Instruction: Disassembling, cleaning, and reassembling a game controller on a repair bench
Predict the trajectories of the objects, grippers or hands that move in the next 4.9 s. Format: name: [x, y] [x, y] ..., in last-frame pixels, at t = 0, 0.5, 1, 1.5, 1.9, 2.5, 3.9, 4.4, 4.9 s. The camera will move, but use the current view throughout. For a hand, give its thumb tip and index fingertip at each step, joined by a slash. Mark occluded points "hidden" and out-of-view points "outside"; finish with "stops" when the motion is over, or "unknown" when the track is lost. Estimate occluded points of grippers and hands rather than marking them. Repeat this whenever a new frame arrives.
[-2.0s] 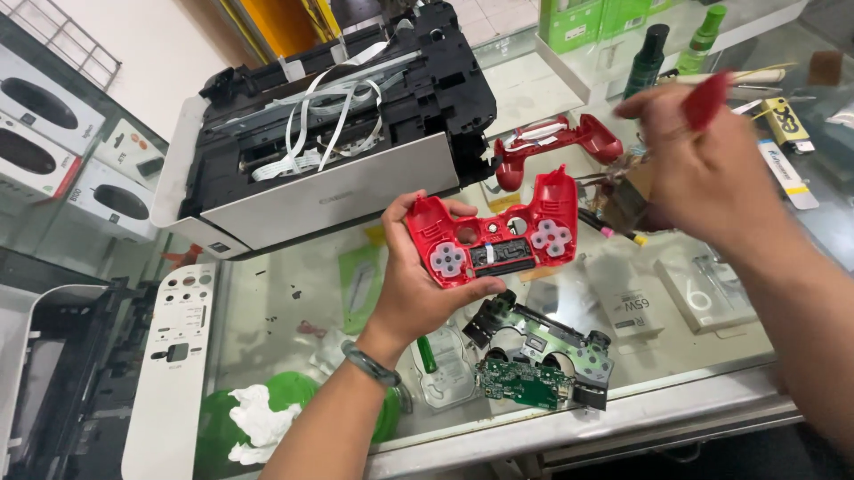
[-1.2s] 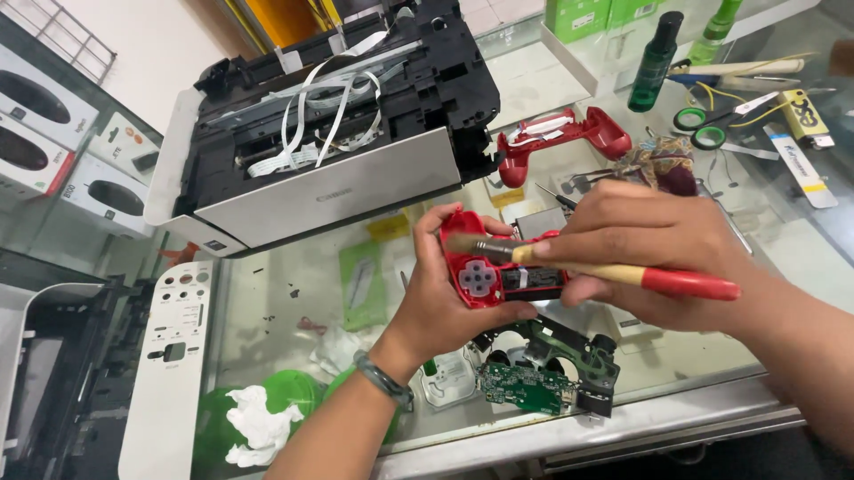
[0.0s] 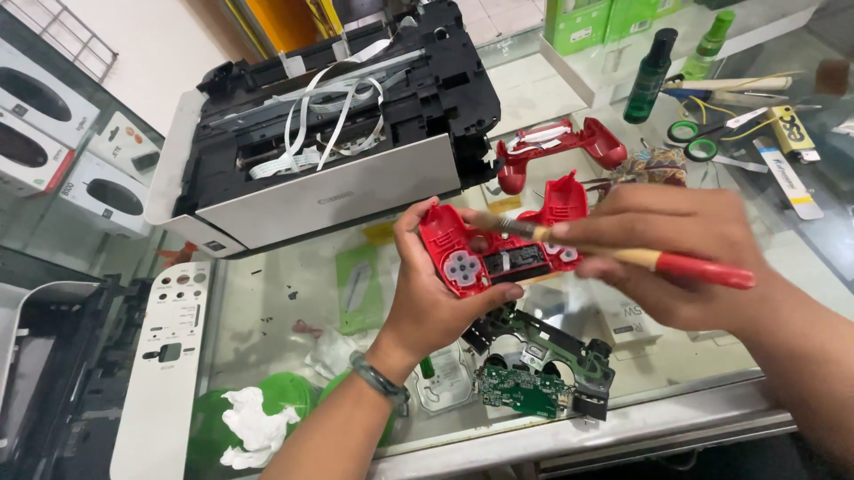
red controller front shell with grey button pads: [507, 247] [493, 232] [490, 232] [481, 226] [483, 223] [480, 223] [482, 226] [480, 223] [490, 231]
wooden paintbrush with red-tipped handle: [607, 251] [636, 225] [660, 194] [638, 208] [651, 204] [660, 201] [646, 280] [624, 295] [604, 223]
left hand: [510, 293]/[441, 207] [499, 278]/[421, 197] [498, 274]/[418, 198] [493, 267]/[410, 195] [497, 264]/[414, 193] [493, 263]/[410, 191] [507, 295]/[406, 218] [504, 287]/[403, 222] [500, 279]/[402, 224]
right hand: [578, 278]/[559, 240] [589, 230]/[580, 200] [629, 184]/[615, 170] [604, 197]/[596, 199] [616, 192]/[606, 199] [626, 192]/[618, 204] [603, 307]/[594, 265] [588, 311]/[571, 288] [555, 249]/[602, 221]

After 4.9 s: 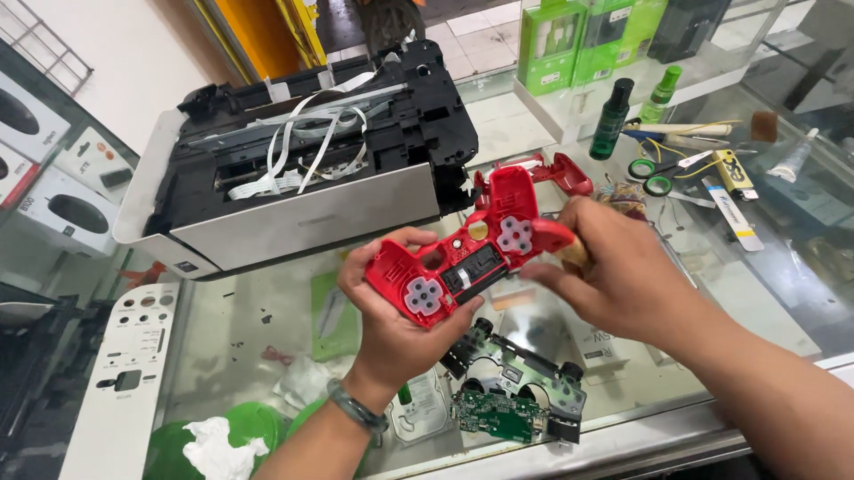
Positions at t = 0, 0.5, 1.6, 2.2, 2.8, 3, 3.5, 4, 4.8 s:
red controller front shell with grey button pads: [466, 255] [474, 269] [480, 273] [480, 272] [477, 270] [477, 270] [479, 275] [484, 280] [487, 283]
wooden paintbrush with red-tipped handle: [571, 251] [568, 258] [568, 267] [571, 263] [574, 251] [574, 251] [582, 236] [577, 245] [581, 245]
left hand: [475, 302]/[382, 247] [479, 320]/[385, 262] [467, 317]/[400, 267] [477, 324]/[398, 262] [479, 318]/[393, 252] [478, 318]/[394, 250] [483, 322]/[401, 261] [489, 330]/[417, 272] [490, 330]/[416, 271]
right hand: [526, 274]/[569, 249] [512, 310]/[556, 159] [510, 313]/[544, 168] [512, 314]/[543, 167] [521, 302]/[531, 172] [524, 292]/[531, 173] [557, 248]/[537, 188] [556, 262]/[546, 203] [558, 262]/[549, 210]

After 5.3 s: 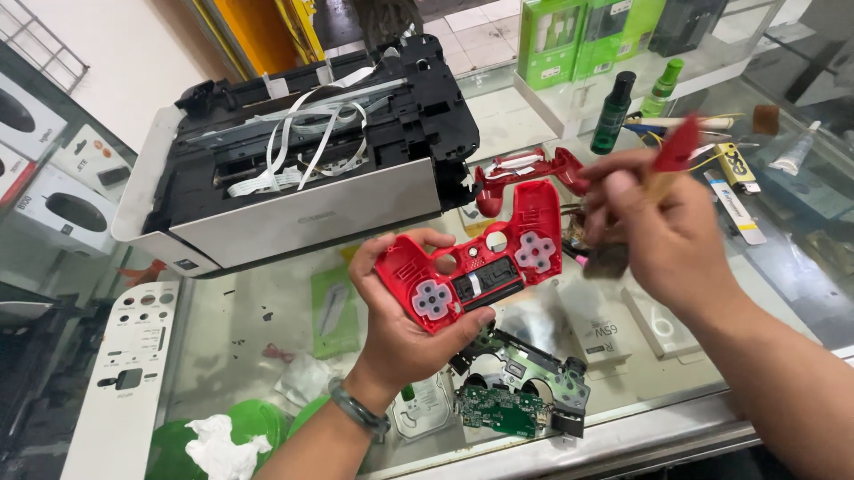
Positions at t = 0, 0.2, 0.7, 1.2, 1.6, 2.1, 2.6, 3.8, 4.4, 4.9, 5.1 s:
red controller front shell with grey button pads: [479, 265] [480, 264] [477, 259] [473, 257] [472, 254] [470, 248] [472, 250] [478, 258] [473, 263] [465, 269] [467, 271]
wooden paintbrush with red-tipped handle: [645, 200] [712, 190] [672, 245] [637, 251] [684, 250] [682, 278] [687, 272] [558, 304] [568, 291] [580, 285] [581, 292]
left hand: [484, 314]/[400, 244] [485, 311]/[404, 243] [484, 304]/[405, 242] [480, 299]/[402, 236] [479, 297]/[397, 230] [479, 295]/[394, 224] [476, 293]/[396, 226] [495, 317]/[408, 253] [486, 315]/[406, 236] [477, 293]/[402, 239] [469, 290]/[401, 237]
right hand: [609, 187]/[588, 181] [758, 153]/[668, 155] [624, 218]/[585, 212] [592, 242]/[563, 214] [637, 227]/[591, 217] [628, 255]/[578, 260] [637, 251]/[590, 256] [525, 303]/[483, 265] [535, 287]/[511, 259] [534, 272]/[515, 258] [534, 283]/[517, 260]

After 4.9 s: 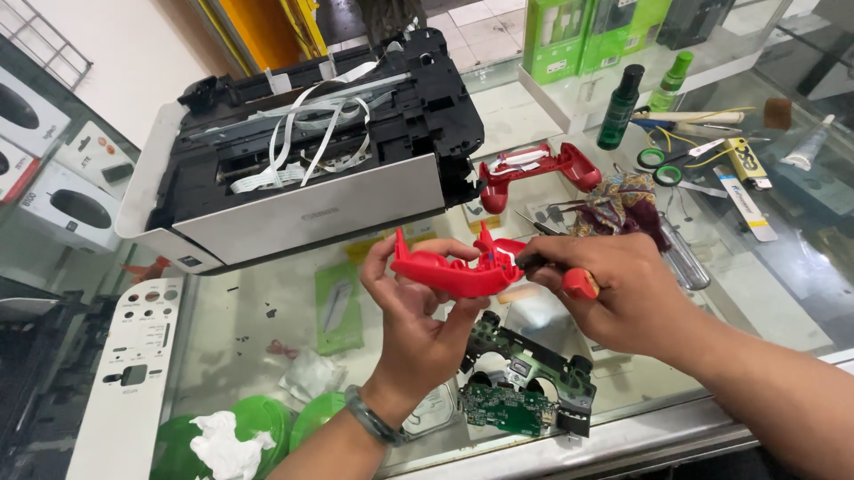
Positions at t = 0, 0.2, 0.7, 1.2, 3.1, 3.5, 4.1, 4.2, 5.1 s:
red controller front shell with grey button pads: [470, 268] [471, 271] [483, 252] [416, 231] [431, 253] [450, 262] [461, 270] [470, 262] [502, 259]
wooden paintbrush with red-tipped handle: [587, 285] [589, 292] [579, 296] [555, 301] stops
left hand: [482, 293]/[406, 239] [474, 290]/[405, 236] [483, 316]/[417, 230] [393, 279]/[335, 209] [404, 307]/[355, 212] [424, 312]/[379, 217] [406, 297]/[395, 215] [411, 294]/[401, 213] [454, 302]/[423, 211]
right hand: [540, 271]/[521, 257] [540, 282]/[523, 259] [522, 296]/[514, 245] [534, 311]/[535, 295] unknown

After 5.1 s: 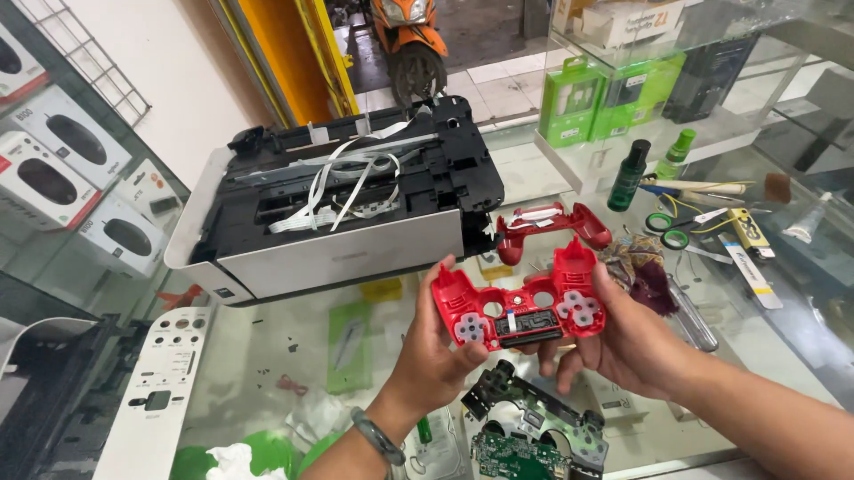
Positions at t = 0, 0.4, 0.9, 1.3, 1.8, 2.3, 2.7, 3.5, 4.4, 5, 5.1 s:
red controller front shell with grey button pads: [522, 311] [530, 303] [508, 313] [506, 315] [506, 319] [508, 316] [511, 316] [514, 317] [525, 326] stops
left hand: [479, 350]/[448, 261] [490, 340]/[443, 259] [497, 324]/[436, 260] [502, 326]/[429, 263] [502, 329]/[441, 269] [496, 325]/[446, 271] [499, 329]/[449, 272] [501, 329]/[451, 272] [512, 337]/[465, 275] [504, 337]/[472, 278] [504, 338]/[471, 278]
right hand: [598, 267]/[525, 316] [596, 258]/[538, 302] [573, 290]/[520, 324] [566, 296]/[530, 334] [555, 312]/[520, 306] [545, 319]/[521, 310] [541, 325]/[529, 337] [547, 324]/[527, 306] [547, 335]/[540, 308] stops

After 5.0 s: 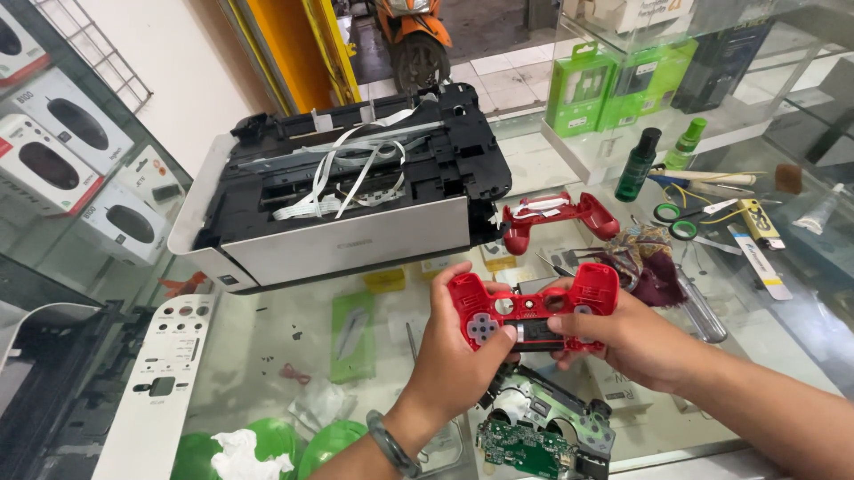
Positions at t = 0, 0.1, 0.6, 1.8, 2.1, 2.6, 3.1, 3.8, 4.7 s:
red controller front shell with grey button pads: [531, 316] [530, 316] [528, 319] [530, 303] [547, 282] [505, 260] [433, 288] [415, 304] [436, 303]
black controller inner frame with green flex film: [548, 399] [548, 399] [548, 399] [548, 399] [548, 399] [548, 399] [548, 399] [547, 387] [550, 378]
left hand: [510, 328]/[477, 268] [509, 329]/[476, 268] [507, 332]/[472, 268] [465, 287]/[473, 264] [478, 294]/[489, 282] [430, 269]/[450, 261] [378, 271]/[395, 270] [374, 280]/[364, 287] [465, 349]/[476, 350]
right hand: [549, 323]/[542, 300] [549, 324]/[539, 301] [545, 329]/[542, 307] [566, 282]/[549, 270] [604, 238]/[573, 240] [614, 233]/[580, 211] [548, 358]/[542, 349] [565, 410]/[522, 349] [544, 361]/[532, 323]

